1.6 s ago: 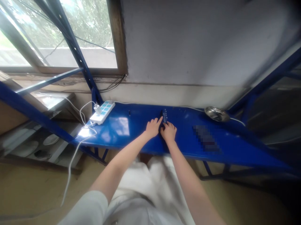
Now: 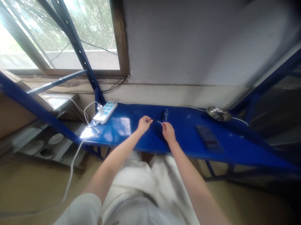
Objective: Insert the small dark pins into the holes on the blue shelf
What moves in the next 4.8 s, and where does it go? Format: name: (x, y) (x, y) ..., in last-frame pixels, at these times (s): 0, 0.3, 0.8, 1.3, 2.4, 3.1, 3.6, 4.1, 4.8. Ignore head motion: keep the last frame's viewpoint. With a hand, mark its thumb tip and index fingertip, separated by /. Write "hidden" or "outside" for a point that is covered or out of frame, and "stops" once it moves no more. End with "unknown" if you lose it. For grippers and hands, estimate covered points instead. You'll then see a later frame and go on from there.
small dark pin with metal tip: (154, 121) (153, 120) (153, 125) (147, 110) (134, 112) stops
small dark pin with metal tip: (165, 118) (165, 118) (165, 118) (165, 118) (165, 118) (165, 118) (165, 118) (165, 118) (149, 118)
left hand: (152, 120)/(151, 120) (150, 120)/(150, 120) (155, 123)/(154, 122) (147, 109)/(147, 109) (134, 111)/(134, 111) (133, 112)/(134, 111) (144, 106)/(146, 106) (158, 121)/(164, 115) (149, 118)/(149, 118)

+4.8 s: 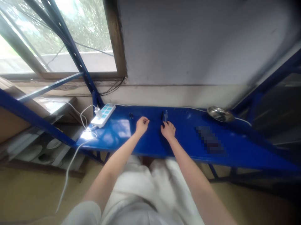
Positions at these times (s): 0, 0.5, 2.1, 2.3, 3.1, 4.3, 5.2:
small dark pin with metal tip: (147, 121) (138, 123) (141, 125) (141, 116) (136, 115) stops
left hand: (148, 121)/(148, 121) (140, 122)/(139, 122) (142, 123)/(141, 122) (137, 117)/(136, 116) (136, 114)/(136, 115) (134, 114)/(136, 114) (157, 122)/(162, 115)
right hand: (163, 125)/(163, 122) (160, 124)/(160, 123) (148, 121)/(146, 118) unknown

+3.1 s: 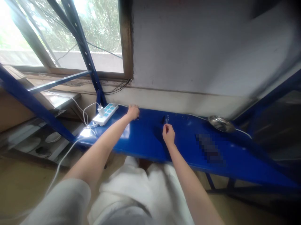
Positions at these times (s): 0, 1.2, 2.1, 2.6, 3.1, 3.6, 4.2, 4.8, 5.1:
small dark pin with metal tip: (166, 121) (166, 121) (166, 121) (160, 121) (153, 120) (154, 120) (154, 119) (155, 121) (147, 114)
left hand: (139, 116)/(138, 116) (137, 116)/(138, 115) (158, 125)/(164, 119) (159, 123)/(160, 123) (153, 120)/(153, 120) (152, 120)/(153, 120) (154, 119)/(156, 119) (155, 122)/(156, 122) (147, 114)/(147, 114)
right hand: (165, 126)/(164, 125) (165, 127)/(164, 125) (164, 129)/(164, 125) (162, 127)/(164, 123) (161, 127)/(160, 123) (161, 127)/(158, 124) (160, 128)/(156, 124) stops

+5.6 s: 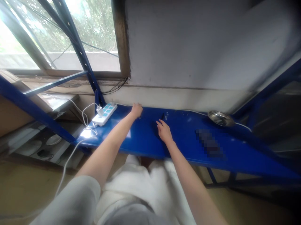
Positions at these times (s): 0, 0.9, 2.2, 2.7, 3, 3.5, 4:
small dark pin with metal tip: (165, 117) (165, 117) (165, 117) (165, 117) (159, 120) (147, 126) (145, 127)
left hand: (140, 114)/(141, 113) (139, 113)/(140, 113) (156, 119)/(163, 114) (160, 120)/(164, 115) (158, 121)/(159, 122) (148, 125)/(147, 125) (146, 125)/(146, 125)
right hand: (158, 126)/(156, 121) (159, 126)/(156, 121) (164, 124)/(162, 126) (165, 124)/(162, 126) (165, 124)/(163, 126) (163, 124)/(164, 121) (163, 121)/(164, 118)

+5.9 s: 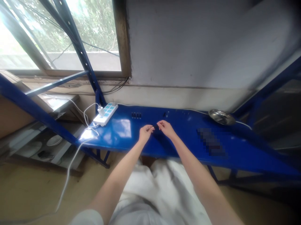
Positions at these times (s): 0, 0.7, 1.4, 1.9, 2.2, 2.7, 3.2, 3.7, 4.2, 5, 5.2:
small dark pin with metal tip: (154, 129) (151, 124) (144, 116) stops
small dark pin with metal tip: (166, 114) (166, 114) (166, 114) (166, 114) (166, 114) (166, 114) (165, 114) (164, 118) (157, 124) (152, 125) (153, 125)
left hand: (154, 128)/(153, 127) (146, 127)/(145, 121) (145, 127)/(146, 125) (145, 127)/(146, 126) (146, 127)/(147, 126) (146, 126)/(148, 126) (147, 127)/(148, 126) (147, 127)/(149, 126) (155, 129)/(157, 122) (149, 126)/(150, 127) (150, 126)/(151, 127)
right hand: (158, 124)/(158, 125) (152, 125)/(152, 125) (144, 119)/(144, 119) (144, 120)/(145, 119) (151, 121)/(152, 120) (166, 117)/(168, 114) (161, 116)/(166, 114) (163, 118)/(165, 117) (157, 125)/(157, 126) (157, 125)/(155, 123) (158, 125)/(157, 123)

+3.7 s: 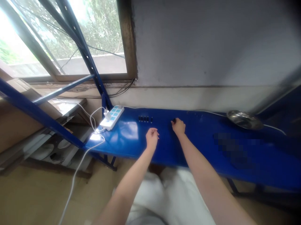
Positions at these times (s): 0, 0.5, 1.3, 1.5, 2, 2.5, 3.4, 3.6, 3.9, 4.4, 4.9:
small dark pin with metal tip: (174, 121) (168, 130) (162, 131) (162, 131) (164, 132) (164, 131) (156, 120) stops
left hand: (156, 132)/(158, 131) (164, 135)/(166, 127) (158, 131)/(159, 132) (159, 131)/(160, 132) (162, 133)/(162, 133) (163, 132)/(161, 131) (155, 129)/(156, 131) (155, 130)/(156, 131) (159, 131)/(160, 133) stops
right hand: (173, 121)/(174, 120) (167, 129)/(166, 130) (166, 129)/(164, 126) (168, 129)/(166, 126) (168, 130)/(165, 126) (166, 129)/(165, 127) (155, 122)/(155, 122) (155, 124)/(156, 122) (167, 127)/(166, 126) (173, 130)/(172, 131) (173, 130)/(172, 131)

